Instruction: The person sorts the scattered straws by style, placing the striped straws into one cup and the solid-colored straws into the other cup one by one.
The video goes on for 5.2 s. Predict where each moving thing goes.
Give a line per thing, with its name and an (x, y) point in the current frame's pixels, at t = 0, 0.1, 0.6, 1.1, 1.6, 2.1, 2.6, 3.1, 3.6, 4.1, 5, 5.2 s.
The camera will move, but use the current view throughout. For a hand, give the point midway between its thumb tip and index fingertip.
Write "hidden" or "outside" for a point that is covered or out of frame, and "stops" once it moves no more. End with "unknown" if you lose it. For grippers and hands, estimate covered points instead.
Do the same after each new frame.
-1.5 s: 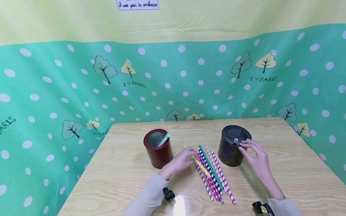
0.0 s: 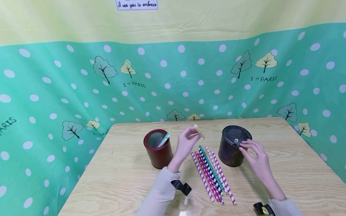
yellow straw: (199, 131) (197, 129) (201, 124) (212, 127) (219, 129) (239, 149) (238, 149) (239, 150) (236, 146) (236, 140) stops
left hand: (199, 133) (197, 131) (202, 125) (211, 128) (218, 130) (217, 135) (238, 157) (242, 161) (239, 154) (231, 140) (208, 150) (206, 156)

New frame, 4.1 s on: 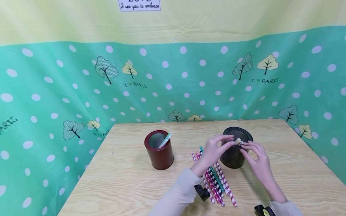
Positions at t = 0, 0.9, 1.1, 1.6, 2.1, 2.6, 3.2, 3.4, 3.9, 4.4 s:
pink and white striped straw: (204, 179) (204, 179) (204, 179) (204, 179) (203, 176) (202, 177) (201, 178) (201, 178) (202, 175) (202, 164)
left hand: (233, 141) (209, 151) (207, 157) (203, 170) (201, 176) (201, 179) (200, 181) (201, 182) (201, 178) (202, 167)

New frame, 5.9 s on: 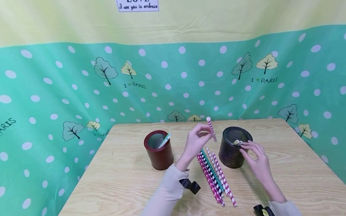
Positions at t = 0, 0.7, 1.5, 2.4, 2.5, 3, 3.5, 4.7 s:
pink and white striped straw: (212, 130) (218, 127) (225, 131) (236, 142) stops
left hand: (212, 132) (219, 129) (226, 132) (219, 138) (218, 140) (211, 150) (206, 163) (204, 175)

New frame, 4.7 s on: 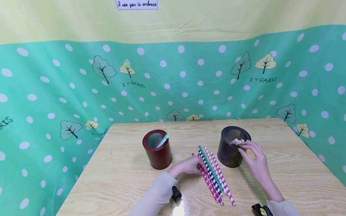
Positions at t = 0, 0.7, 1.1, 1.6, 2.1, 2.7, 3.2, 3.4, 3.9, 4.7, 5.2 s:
pink straw with white dots: (205, 177) (204, 177) (204, 177) (204, 174) (205, 169) (208, 164) (209, 156) (208, 148) (210, 135) (215, 125) (221, 128)
left hand: (203, 175) (200, 175) (199, 175) (200, 173) (202, 169) (204, 162) (205, 156) (206, 149) (209, 139) (217, 128) (222, 131)

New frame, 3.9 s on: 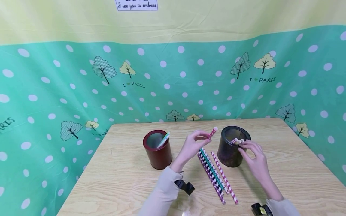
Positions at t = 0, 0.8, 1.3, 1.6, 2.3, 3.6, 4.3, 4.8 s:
pink straw with white dots: (210, 134) (214, 125) (221, 128) (223, 129) (231, 140) stops
left hand: (209, 138) (216, 128) (222, 130) (223, 131) (221, 142) (208, 169) (207, 174) (205, 176)

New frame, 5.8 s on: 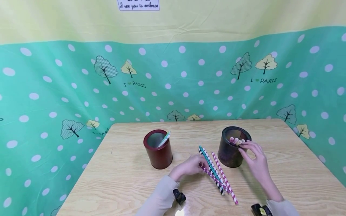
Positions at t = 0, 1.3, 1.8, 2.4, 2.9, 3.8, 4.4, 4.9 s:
purple straw with white pattern: (209, 173) (213, 159) (211, 141) (210, 127) (213, 123) (222, 126) (228, 136) (228, 136)
left hand: (205, 173) (209, 161) (210, 145) (211, 130) (215, 126) (222, 128) (218, 137) (214, 151)

